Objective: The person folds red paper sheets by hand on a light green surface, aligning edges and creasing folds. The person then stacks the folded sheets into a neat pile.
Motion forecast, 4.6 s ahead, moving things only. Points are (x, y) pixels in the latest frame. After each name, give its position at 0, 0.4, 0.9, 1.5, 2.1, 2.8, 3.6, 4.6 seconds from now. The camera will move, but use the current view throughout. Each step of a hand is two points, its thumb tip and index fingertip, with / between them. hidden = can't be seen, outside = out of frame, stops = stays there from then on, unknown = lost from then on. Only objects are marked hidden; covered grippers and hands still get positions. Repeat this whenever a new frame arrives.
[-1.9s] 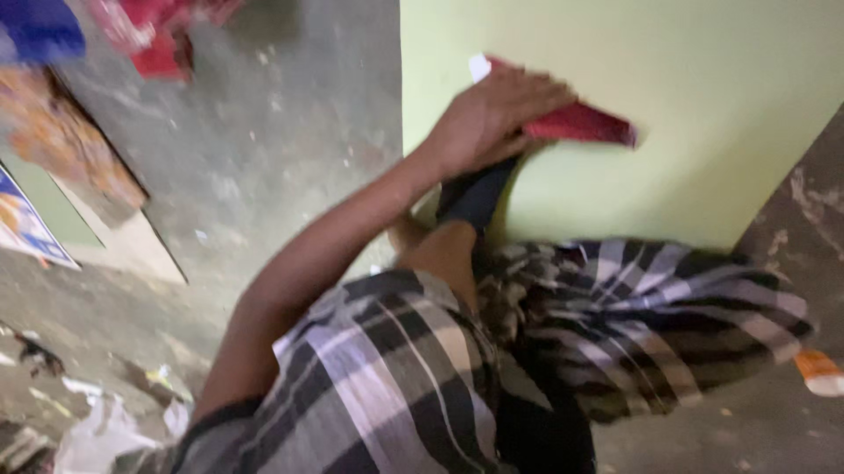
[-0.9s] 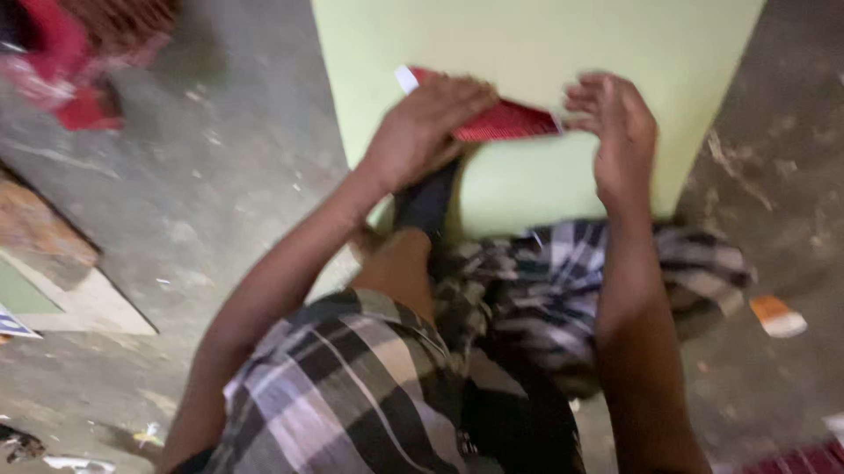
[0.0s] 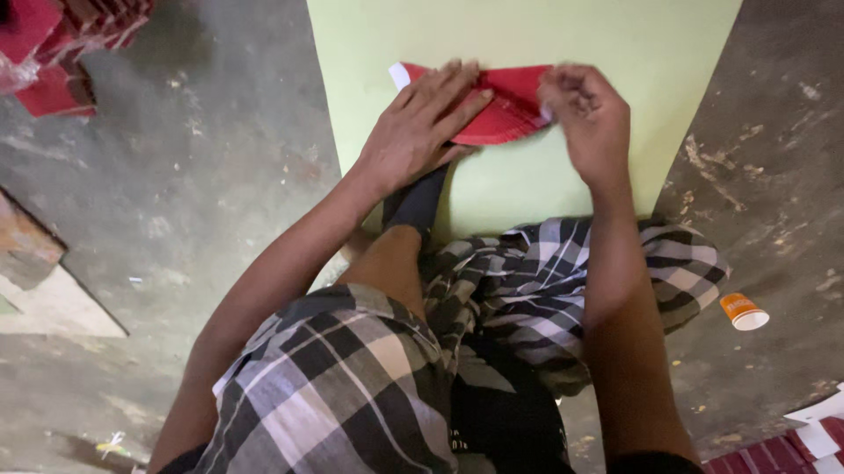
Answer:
left hand: (474, 151)/(487, 88) (474, 155)/(486, 86) (478, 158)/(486, 88) (475, 146)/(481, 69) (471, 156)/(481, 85) (470, 154)/(478, 68) (467, 160)/(474, 100) (470, 163)/(476, 97)
right hand: (552, 92)/(555, 81) (544, 95)/(552, 86) (537, 91)/(548, 77) (551, 95)/(556, 82) (549, 92)/(553, 79) (552, 114)/(545, 97) (546, 88)/(543, 76) (526, 94)/(538, 77)

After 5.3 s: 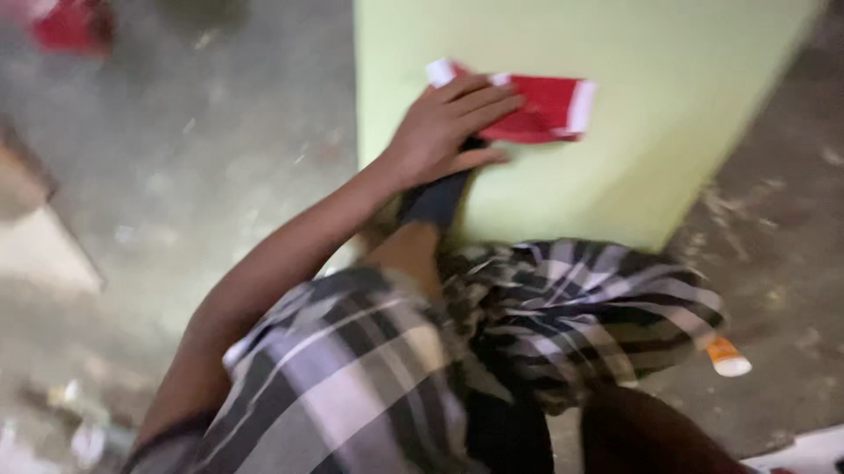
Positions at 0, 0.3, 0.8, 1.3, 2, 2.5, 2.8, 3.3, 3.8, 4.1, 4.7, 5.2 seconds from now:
right hand: (714, 174)/(726, 152) (737, 160)/(751, 144) (741, 159)/(758, 146) (682, 120)/(701, 110) (580, 104)/(592, 88) (574, 101)/(587, 87) (571, 103)/(585, 88) (559, 101)/(577, 78) (560, 98)/(578, 75) (557, 96)/(574, 78) (554, 92)/(568, 70) (547, 91)/(571, 65)

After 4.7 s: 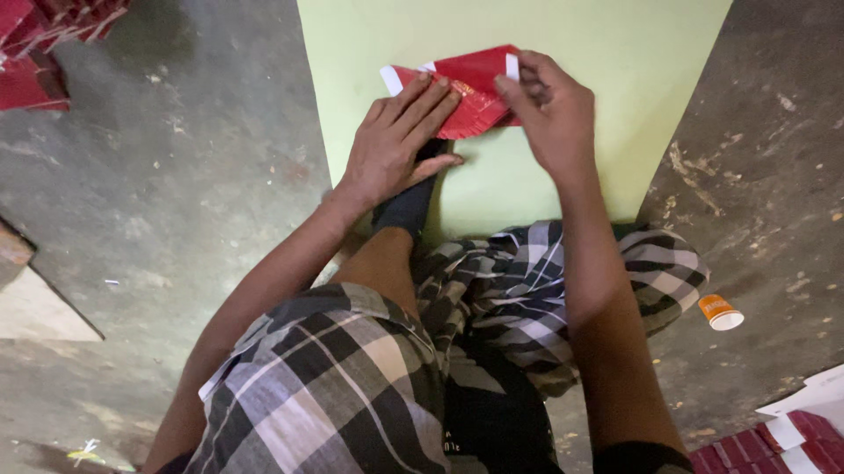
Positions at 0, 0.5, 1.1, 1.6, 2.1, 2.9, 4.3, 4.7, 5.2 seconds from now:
left hand: (457, 162)/(452, 91) (456, 161)/(451, 89) (454, 162)/(453, 92) (454, 162)/(447, 85) (453, 153)/(443, 80) (449, 150)/(443, 87) (422, 117)/(439, 83) (423, 118)/(434, 76) (422, 119)/(439, 82)
right hand: (501, 84)/(511, 60) (495, 84)/(514, 56) (489, 85)/(504, 59) (494, 80)/(507, 57) (490, 83)/(494, 57) (481, 80)/(493, 54) (475, 77)/(492, 44) (471, 88)/(487, 76) (476, 80)/(491, 58)

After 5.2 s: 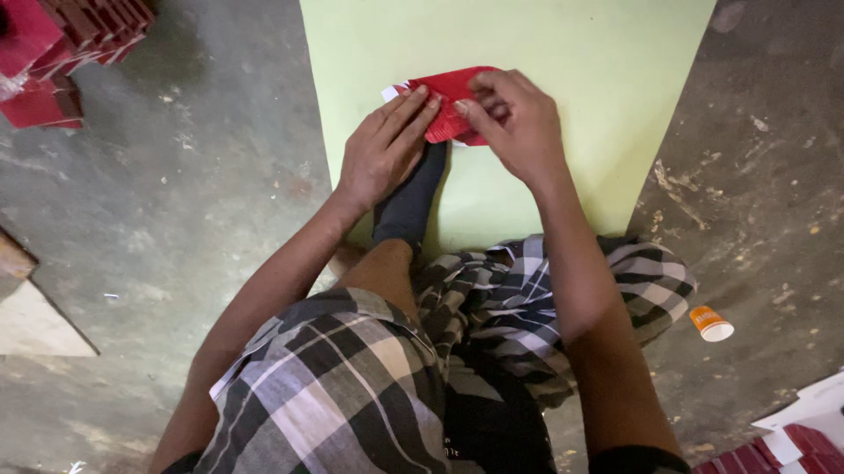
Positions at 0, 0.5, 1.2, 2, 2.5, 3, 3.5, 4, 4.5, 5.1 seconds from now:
stack of red paper sheets: (448, 103) (444, 104) (444, 103) (441, 100) (441, 102) (443, 105) (440, 101) (444, 101) (443, 102) (482, 97)
left hand: (420, 139)/(435, 105) (420, 138)/(429, 104) (419, 136)/(424, 102) (422, 134)/(422, 99) (417, 134)/(418, 105) (419, 129)/(423, 102) (417, 128)/(415, 92) (418, 128)/(418, 102) (420, 126)/(419, 95) (452, 104)/(453, 59)
right hand: (470, 102)/(483, 82) (462, 101)/(477, 79) (463, 101)/(474, 80) (450, 101)/(462, 74) (452, 102)/(464, 74) (461, 100)/(475, 83) (449, 106)/(458, 79) (462, 99)/(473, 75) (459, 97)/(468, 74) (463, 142)/(473, 99)

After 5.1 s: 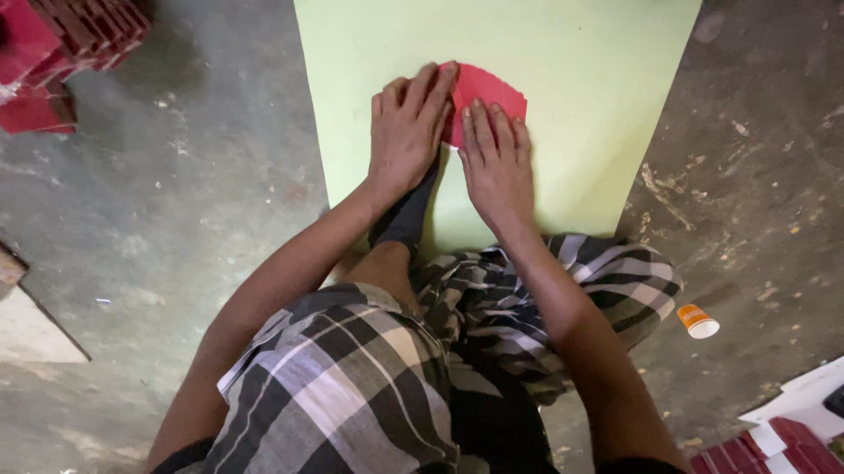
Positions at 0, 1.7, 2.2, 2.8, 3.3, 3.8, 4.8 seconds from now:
stack of red paper sheets: (475, 100) (452, 133) (446, 138) (437, 122) (425, 101) stops
stack of red paper sheets with white backs: hidden outside outside (436, 96) (459, 136) (457, 149) (459, 150)
right hand: (458, 144)/(466, 102) (520, 159)/(533, 177) (483, 187)/(500, 110) (467, 149)/(482, 111) (470, 155)/(463, 159) (471, 155)/(471, 153) (475, 155)/(480, 162)

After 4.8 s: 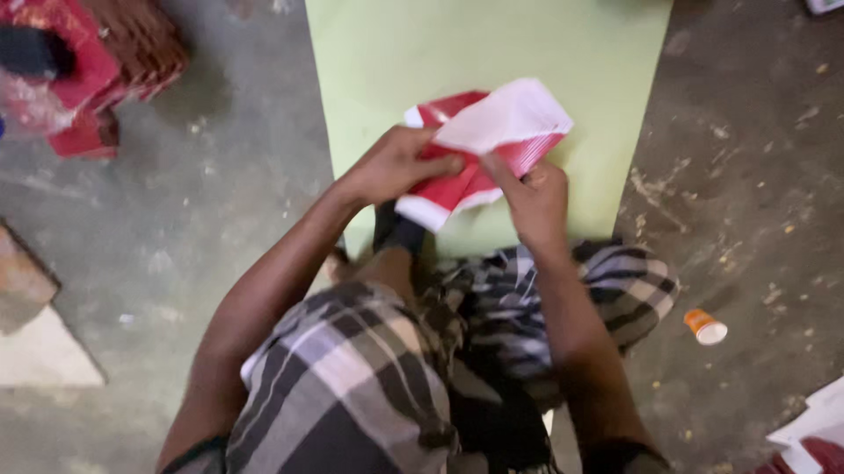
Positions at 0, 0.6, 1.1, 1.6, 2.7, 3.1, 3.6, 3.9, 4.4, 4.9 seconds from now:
stack of red paper sheets with white backs: (477, 155) (481, 145) (482, 122) (434, 112) (440, 133) stops
left hand: (464, 162)/(469, 150) (465, 153)/(465, 128) (446, 131)/(451, 100) (419, 112)/(417, 98) (420, 181)/(425, 127) (425, 178)/(426, 124) (424, 175)/(425, 125) (421, 173)/(424, 126) (420, 175)/(422, 131) (420, 182)/(422, 126)
right hand: (491, 159)/(496, 167) (514, 135)/(505, 147) (492, 134)/(494, 143) (493, 134)/(489, 118) (486, 119)/(486, 109) (466, 130)/(475, 103) (465, 121)/(473, 102) (465, 123)/(470, 103) (466, 123)/(476, 99) (482, 114)/(493, 105)

